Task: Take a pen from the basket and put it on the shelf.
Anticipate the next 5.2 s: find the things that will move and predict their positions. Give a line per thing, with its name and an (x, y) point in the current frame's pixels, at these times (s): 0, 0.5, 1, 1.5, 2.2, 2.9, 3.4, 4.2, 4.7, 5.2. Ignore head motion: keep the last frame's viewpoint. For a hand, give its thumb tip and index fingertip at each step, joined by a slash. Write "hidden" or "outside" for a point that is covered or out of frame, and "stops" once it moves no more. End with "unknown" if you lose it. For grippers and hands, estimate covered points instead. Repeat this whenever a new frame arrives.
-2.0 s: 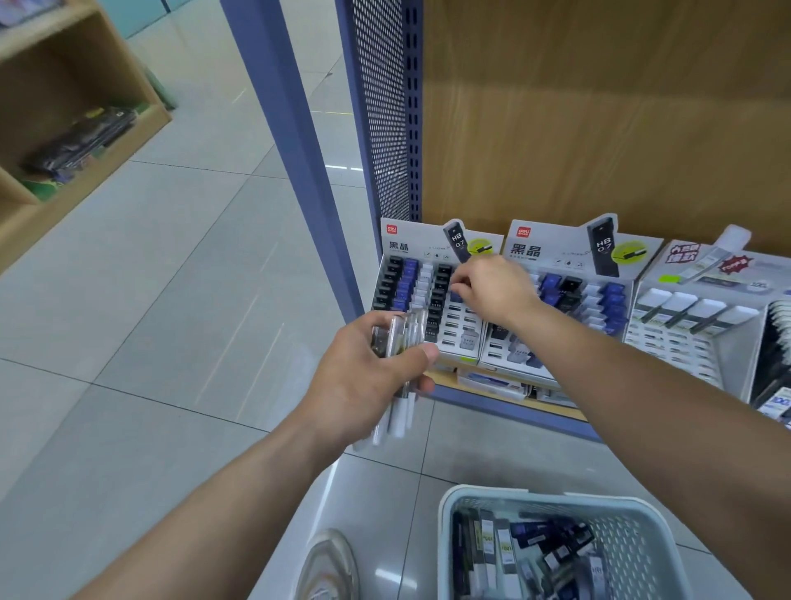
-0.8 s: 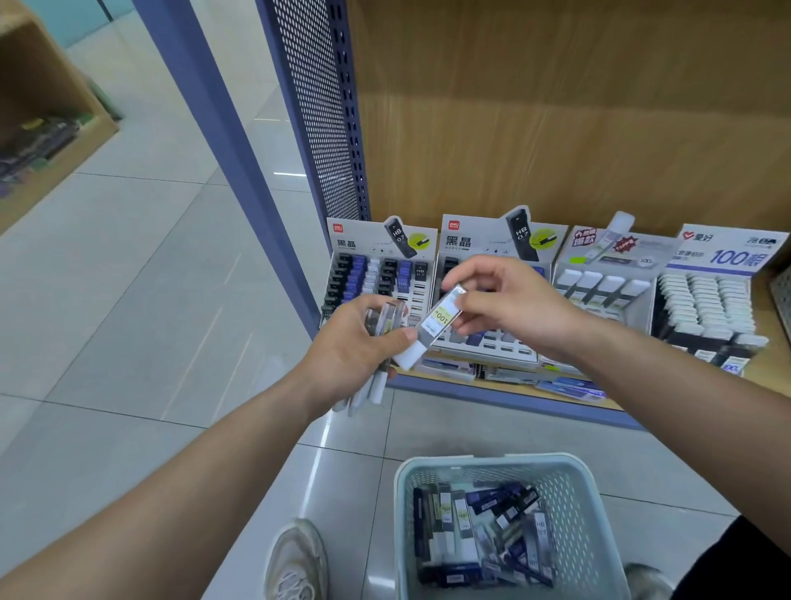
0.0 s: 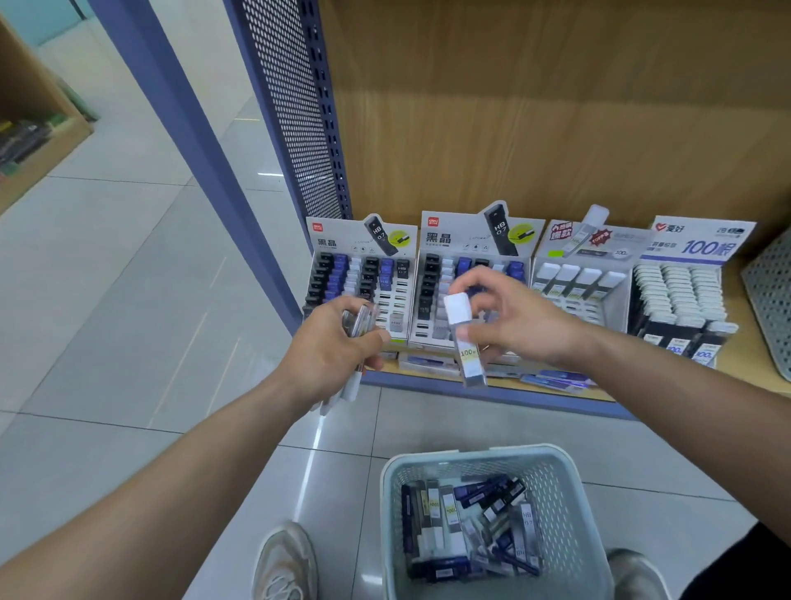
bunch of clear lead cases with white caps: (353, 354) (448, 360) (463, 357) (454, 356) (484, 384) (460, 346) (456, 355) (458, 351) (457, 357) (476, 379)
clear lead case with white cap: (465, 339) (581, 287) (556, 282) (547, 278) stops
clear lead case with white cap: hidden hidden hidden hidden (506, 391) (524, 351) (595, 303) (566, 282) hidden hidden
left hand: (388, 330)/(380, 312) (485, 346)/(474, 329) (500, 344)/(490, 326) (495, 338)/(480, 319) (537, 365)/(526, 349) (508, 315)/(497, 308) (505, 332)/(490, 320) (490, 316)/(488, 311) (491, 322)/(488, 314) (529, 321)/(533, 319)
right hand: (456, 334)/(450, 302) (586, 287)/(600, 284) (564, 276)/(564, 278) (559, 272)/(553, 269) (533, 335)/(529, 322) (527, 362)/(517, 329) (601, 285)/(611, 275) (584, 275)/(583, 276) (550, 269)/(541, 274) (570, 292)/(561, 306)

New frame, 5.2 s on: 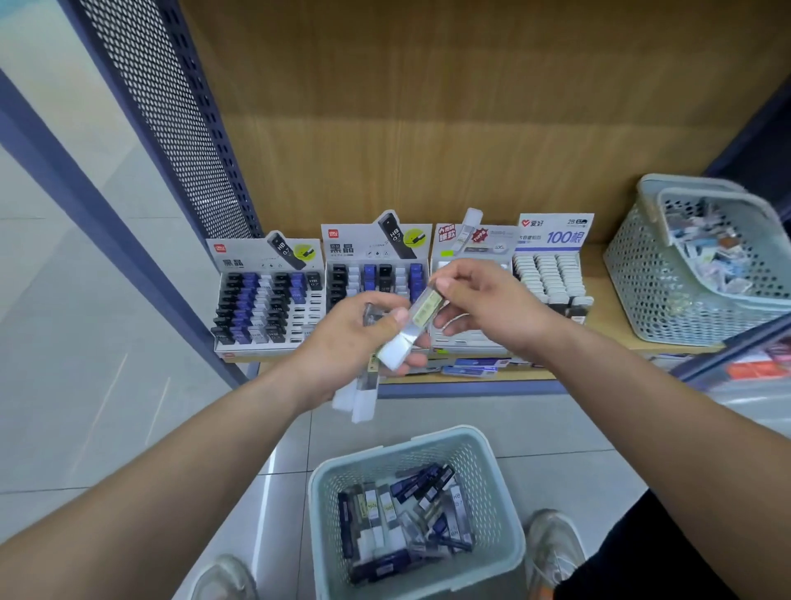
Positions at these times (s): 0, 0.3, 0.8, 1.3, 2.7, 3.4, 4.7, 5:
bunch of clear lead cases with white caps: (366, 369) (335, 361) (343, 342) (364, 341) (361, 349) (362, 376) hidden hidden
clear lead case with white cap: (413, 327) (417, 305) (410, 318) (486, 304) (478, 277) hidden hidden (478, 278)
clear lead case with white cap: hidden hidden hidden hidden hidden (399, 334) (494, 294) (517, 290)
clear lead case with white cap: hidden hidden hidden hidden hidden hidden (371, 341) (387, 330)
left hand: (403, 311)/(411, 309) (382, 301)/(385, 306) (398, 323)/(390, 295) (385, 311)/(389, 290) (386, 312)/(391, 316) (423, 333)/(422, 321) (396, 316)/(408, 314) (406, 322)/(425, 313)
right hand: (437, 282)/(430, 294) (451, 272)/(438, 275) (430, 326)/(418, 302) (488, 288)/(497, 274) (484, 275)/(479, 265) (426, 307)/(420, 304) (488, 290)/(488, 267) (523, 277)/(522, 260)

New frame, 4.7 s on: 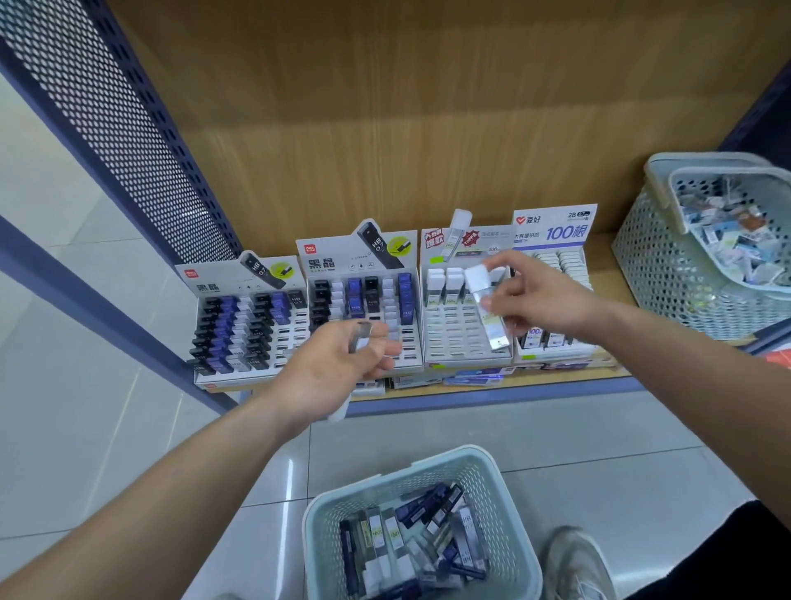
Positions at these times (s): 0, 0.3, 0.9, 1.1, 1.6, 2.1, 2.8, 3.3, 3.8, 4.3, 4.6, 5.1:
clear lead case with white cap: (487, 307) (515, 296) (496, 283) (496, 285) (493, 285) (490, 283) hidden hidden hidden hidden hidden hidden
clear lead case with white cap: (350, 371) (366, 358) (360, 367) (361, 368) (358, 354) (360, 351) (351, 341) (370, 366) (448, 296) (437, 293) stops
left hand: (376, 342)/(390, 337) (388, 348)/(408, 335) (374, 362)/(388, 355) (377, 361)/(389, 367) (369, 354)/(369, 348) (365, 363)/(369, 352) (367, 352)/(351, 320) (375, 368)/(363, 352) (363, 367)/(352, 338) (344, 359)/(338, 338) (339, 359)/(332, 339) (337, 357)/(331, 336)
right hand: (480, 303)/(479, 277) (521, 281)/(518, 263) (504, 279)/(507, 275) (502, 282)/(507, 277) (498, 276)/(497, 275) (506, 284)/(498, 280) (393, 344)/(393, 343) (381, 329)/(376, 317) (452, 286)/(454, 284) (447, 284)/(449, 289) (451, 285)/(452, 284) (447, 285)/(445, 281)

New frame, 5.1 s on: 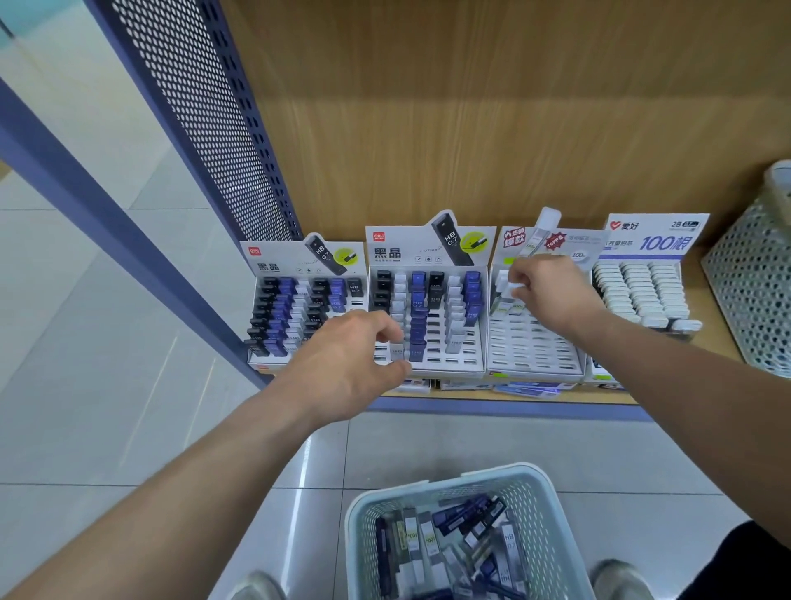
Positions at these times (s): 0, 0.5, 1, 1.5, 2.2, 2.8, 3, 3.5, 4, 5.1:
clear lead case with white cap: (506, 294) hidden hidden hidden hidden hidden hidden hidden hidden (503, 314)
black lead case: (435, 291) (435, 292) (480, 269) (514, 294) (403, 305) (381, 332) (377, 331) (377, 335) (379, 331) (379, 340)
black lead case: hidden hidden (435, 281) (437, 281) (357, 344) (360, 348) (359, 348) (362, 346) (375, 347) (378, 351)
left hand: (411, 359)/(402, 334) (390, 340)/(382, 318) (418, 279)/(418, 266) (438, 275)/(439, 270) (348, 342)/(346, 338) (355, 347)/(351, 340) (352, 346)/(351, 341) (354, 342)/(351, 334) (372, 340)/(377, 332) (366, 552)/(349, 517)
right hand: (521, 289)/(518, 284) (430, 297)/(429, 281) (491, 265)/(487, 247) (520, 285)/(529, 271) (418, 296)/(418, 286) (383, 318)/(378, 309) (385, 315)/(379, 307) (378, 325)/(372, 316) (382, 319)/(372, 312) (459, 510)/(458, 516)

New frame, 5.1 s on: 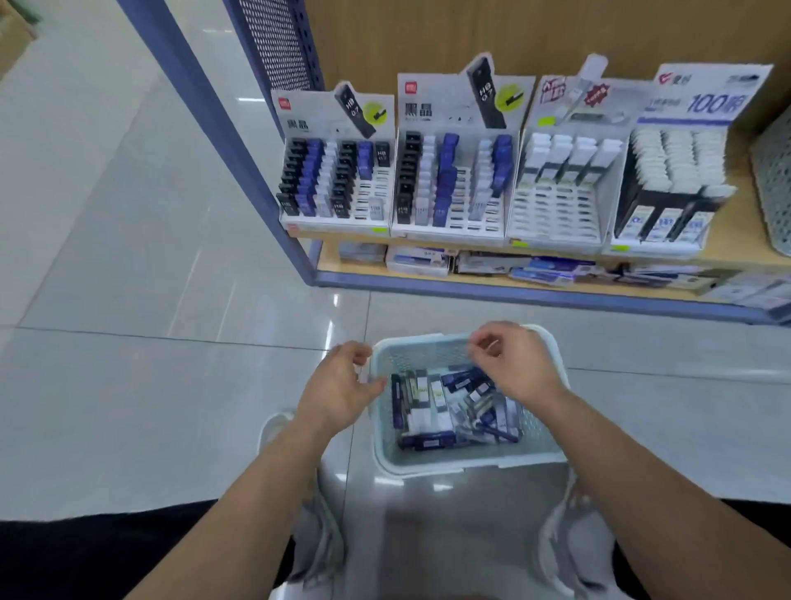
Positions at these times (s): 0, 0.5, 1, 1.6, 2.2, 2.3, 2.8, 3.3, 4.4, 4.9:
bunch of clear and blue lead cases: (420, 402) (420, 402) (410, 400) (406, 401) (403, 407) (404, 406) (404, 406) (400, 409) (418, 399) (483, 356)
left hand: (385, 377)/(371, 353) (390, 400)/(380, 377) (389, 404)/(381, 371) (390, 400)/(384, 365) (390, 402)/(385, 368) (389, 405)/(384, 370) (390, 401)/(385, 370) (387, 405)/(381, 376) (388, 405)/(379, 381) (450, 386)/(434, 359)
right hand: (469, 350)/(468, 351) (421, 402)/(440, 377) (394, 409)/(419, 388) (388, 415)/(405, 385) (390, 420)/(398, 388) (391, 423)/(397, 391) (390, 423)/(396, 395) (390, 427)/(393, 393) (402, 394)/(401, 384) (445, 339)/(453, 336)

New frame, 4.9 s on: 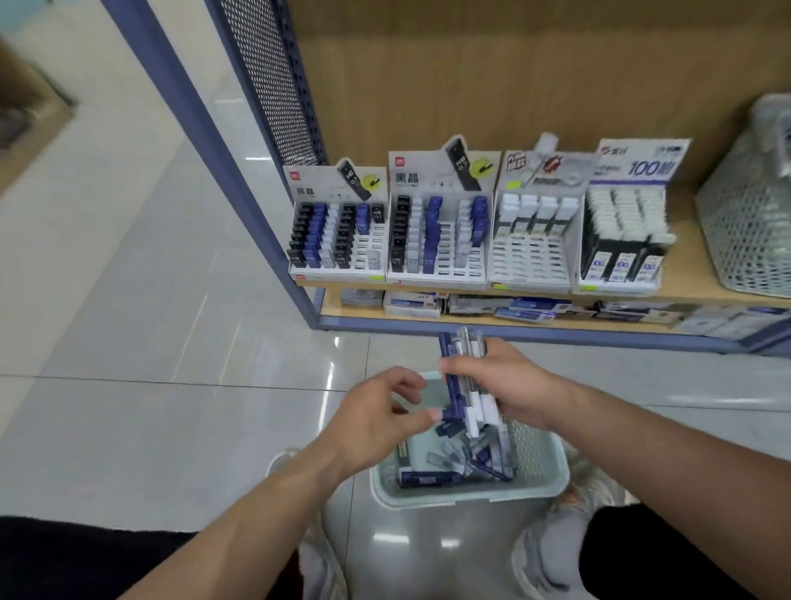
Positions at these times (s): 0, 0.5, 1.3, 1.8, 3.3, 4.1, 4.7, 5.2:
bunch of clear and blue lead cases: (466, 384) (485, 358) (457, 347) (452, 349) (416, 338) (420, 260) (428, 257) (435, 244)
clear lead case with white cap: hidden hidden hidden (476, 364) (481, 355) (558, 267) (546, 217) (528, 213)
left hand: (439, 411)/(425, 388) (505, 379)/(473, 339) (456, 342)/(450, 332) (456, 349)/(442, 336) (430, 340)/(428, 335) (442, 262)/(431, 251) (445, 256)/(436, 249) (450, 245)/(444, 232)
right hand: (433, 369)/(441, 367) (459, 332)/(456, 334) (457, 325)/(439, 328) (448, 328)/(442, 334) (460, 316)/(438, 314) (559, 269)/(533, 256) (553, 209)/(552, 207) (541, 207)/(539, 201)

